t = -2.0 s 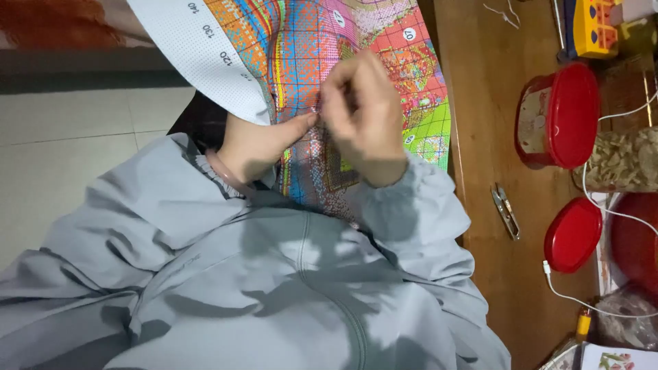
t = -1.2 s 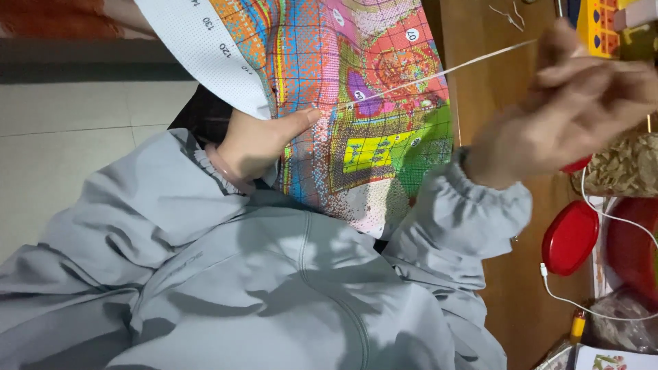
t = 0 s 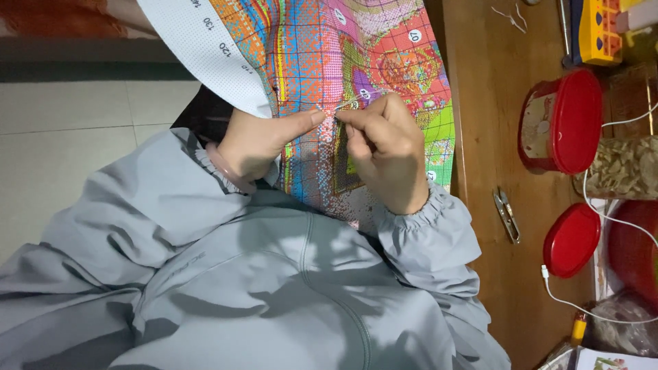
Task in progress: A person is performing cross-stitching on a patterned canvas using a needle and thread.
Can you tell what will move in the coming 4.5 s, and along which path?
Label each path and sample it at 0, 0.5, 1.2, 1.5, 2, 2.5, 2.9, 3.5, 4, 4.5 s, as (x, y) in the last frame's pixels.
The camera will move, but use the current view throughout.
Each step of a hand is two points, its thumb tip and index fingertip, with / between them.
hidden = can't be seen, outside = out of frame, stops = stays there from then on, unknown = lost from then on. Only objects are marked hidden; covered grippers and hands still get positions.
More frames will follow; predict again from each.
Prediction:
needle with white thread: (341, 108) (340, 107) (339, 116) (339, 117) (332, 121) (420, 173) (432, 237) (373, 146) (332, 84) (332, 84)
left hand: (335, 106)/(314, 95) (335, 91)/(326, 94) (338, 93)/(335, 90) (338, 96)/(327, 90) (338, 107)/(330, 98) (324, 112)/(321, 80) (324, 112)/(320, 84) (323, 109)/(319, 78) (322, 108)/(318, 79) (321, 109)/(312, 71)
right hand: (360, 121)/(338, 117) (356, 109)/(341, 113) (352, 115)/(341, 118) (354, 113)/(341, 116) (332, 115)/(324, 114) (470, 217)/(512, 229) outside/(534, 357) (464, 77)/(477, 84) (354, 99)/(336, 98) (364, 104)/(336, 100)

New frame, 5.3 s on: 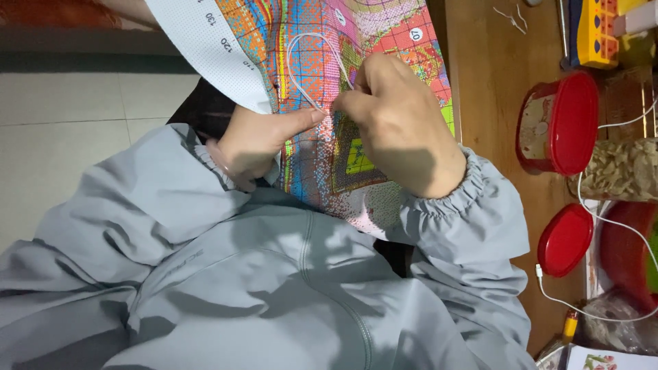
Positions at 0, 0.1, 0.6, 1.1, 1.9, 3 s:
colorful patterned cross-stitch canvas: (329, 87) (327, 87) (325, 101) (327, 106) (327, 107) (326, 89)
needle with white thread: (335, 80) (335, 74) (313, 85) (333, 106) (336, 113) (347, 167)
left hand: (324, 109)/(318, 73) (324, 111)/(316, 72) (329, 120)/(319, 74) (326, 125)/(316, 84) (327, 125)/(317, 73) (326, 107)/(311, 94)
right hand: (354, 103)/(364, 107) (352, 99)/(359, 103) (341, 97)/(339, 102) (335, 100)/(333, 109) (338, 106)/(334, 112) (369, 210)/(361, 217)

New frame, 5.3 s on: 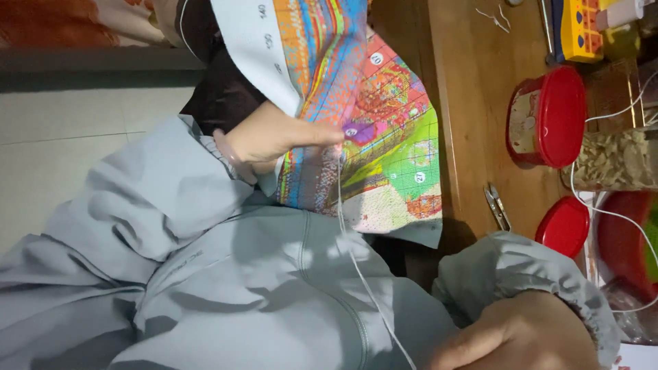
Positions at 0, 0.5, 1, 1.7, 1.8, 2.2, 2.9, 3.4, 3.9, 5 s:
colorful patterned cross-stitch canvas: (344, 108) (332, 107) (330, 99) (328, 106) (330, 107) (334, 111) (322, 107) (330, 111) stops
needle with white thread: hidden hidden hidden (376, 128) (378, 131) (412, 224) (336, 127) (335, 130) stops
left hand: (347, 131)/(350, 94) (324, 147)/(320, 151) (316, 104)/(321, 66) (321, 119)/(321, 75) (322, 125)/(317, 78) (321, 121)/(317, 82) (324, 125)/(323, 89) (325, 128)/(321, 91) (326, 128)/(319, 90) (328, 130)/(325, 97)

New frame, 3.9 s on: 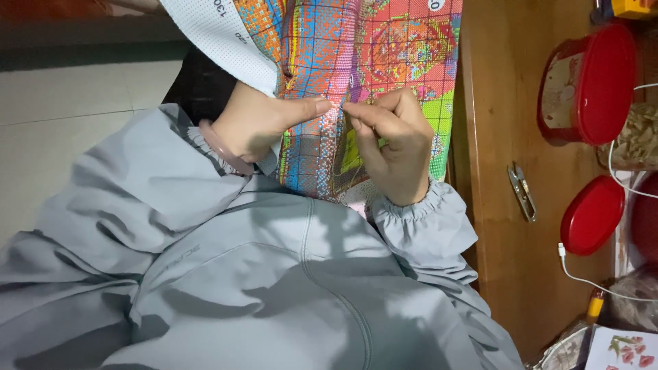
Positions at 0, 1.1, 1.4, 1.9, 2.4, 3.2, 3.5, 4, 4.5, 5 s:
needle with white thread: (341, 106) (343, 109) (342, 112) (342, 112) (340, 112) (491, 55) (369, 138) (346, 103) stops
left hand: (334, 102)/(326, 57) (336, 104)/(332, 65) (335, 104)/(331, 58) (334, 107)/(331, 77) (336, 108)/(333, 69) (335, 106)/(331, 59) (334, 96)/(335, 48) (335, 97)/(333, 58) (336, 101)/(335, 64) (338, 100)/(335, 67)
right hand: (358, 118)/(348, 105) (352, 110)/(348, 105) (350, 111)/(348, 107) (351, 113)/(347, 107) (349, 112)/(350, 108) (657, 90)/(611, 89) (414, 120)/(411, 120) (363, 116)/(351, 104) (362, 117)/(348, 104) (360, 105)/(349, 105)

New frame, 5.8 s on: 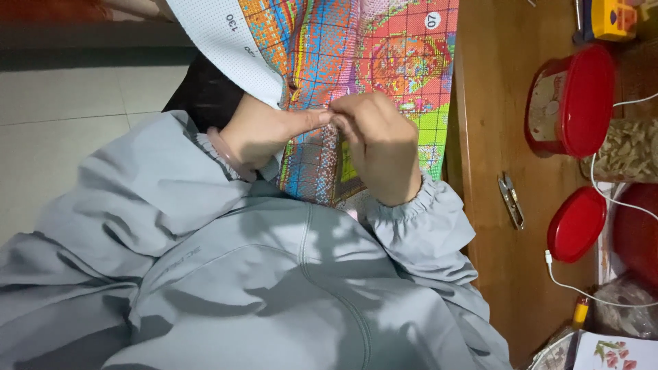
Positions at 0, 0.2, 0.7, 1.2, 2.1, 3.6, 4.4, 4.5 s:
needle with white thread: (333, 113) (332, 112) (461, 115) (357, 178) (341, 115) (323, 112) (292, 128) (296, 126)
left hand: (342, 105)/(336, 90) (350, 111)/(330, 85) (333, 110)/(335, 67) (337, 104)/(334, 75) (351, 101)/(340, 91) (300, 64)/(297, 20) (303, 101)/(290, 63) (312, 94)/(289, 52)
right hand: (338, 108)/(331, 108) (341, 105)/(335, 112) (645, 177)/(619, 155) (410, 149)/(404, 143) (365, 120)/(346, 111) (328, 113)/(331, 109) (297, 133)/(299, 129) (303, 132)/(304, 123)

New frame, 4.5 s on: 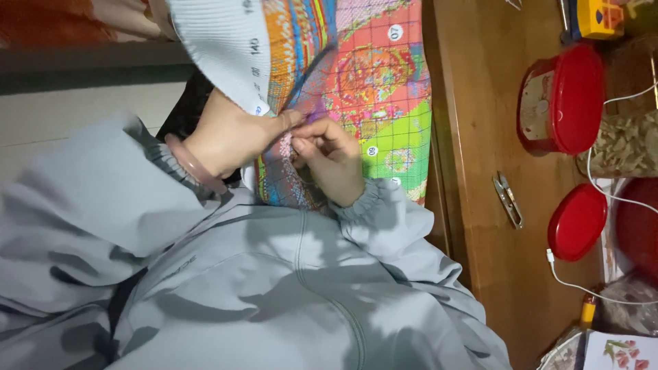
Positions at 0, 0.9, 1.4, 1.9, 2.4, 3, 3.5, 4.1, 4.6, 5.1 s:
needle with white thread: (291, 137) (316, 146) (314, 147) (320, 139) (321, 139) (319, 138) (324, 129) (322, 128) (314, 118) (380, 102)
left hand: (304, 106)/(280, 67) (296, 110)/(284, 88) (312, 117)/(295, 90) (319, 112)/(305, 90) (325, 110)/(304, 90) (331, 108)/(314, 90) (325, 114)/(313, 106) (323, 128)/(301, 97) (322, 115)/(304, 75) (315, 115)/(307, 77)
right hand: (298, 142)/(299, 134) (316, 151)/(321, 141) (315, 154)/(320, 144) (321, 144)/(324, 138) (324, 144)/(325, 139) (323, 143)/(323, 138) (328, 134)/(333, 123) (333, 114)/(328, 122) (320, 111)/(323, 114) (452, 83)/(454, 80)

